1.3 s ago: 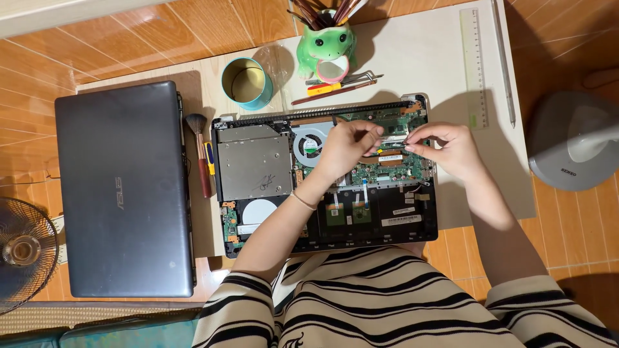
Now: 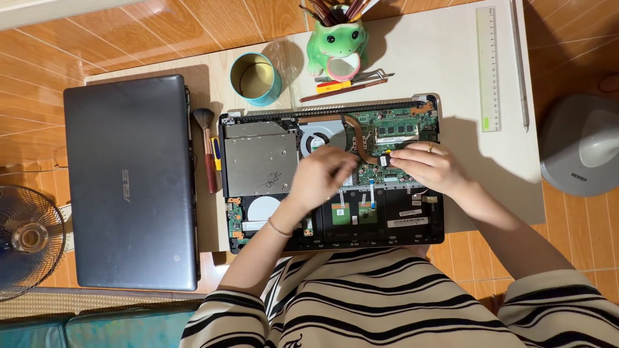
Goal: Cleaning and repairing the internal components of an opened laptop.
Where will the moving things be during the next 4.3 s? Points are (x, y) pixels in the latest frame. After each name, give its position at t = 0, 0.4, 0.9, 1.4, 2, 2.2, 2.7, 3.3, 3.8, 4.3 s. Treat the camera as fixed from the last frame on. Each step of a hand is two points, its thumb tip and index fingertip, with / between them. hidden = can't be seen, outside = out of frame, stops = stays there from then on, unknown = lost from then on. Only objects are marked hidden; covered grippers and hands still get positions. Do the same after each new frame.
dark gray ASUS laptop lid: (131, 184) (131, 184) (131, 184) (131, 184) (131, 184) (131, 184) (131, 184) (154, 181) (145, 197) hidden
left hand: (352, 164)/(353, 158) (381, 168)/(384, 153) (382, 169)/(383, 157) (383, 176)/(383, 152) (336, 171)/(331, 142) (297, 201)/(291, 174) (158, 239)/(152, 233) (144, 258)/(115, 266) (104, 285)/(118, 273) unknown
right hand: (396, 164)/(393, 160) (397, 164)/(393, 158) (402, 165)/(392, 158) (401, 173)/(394, 159) (377, 182)/(393, 149) (357, 199)/(368, 164) (401, 188)/(408, 170) (425, 186)/(434, 175) (388, 167)/(398, 153) outside/(108, 246)

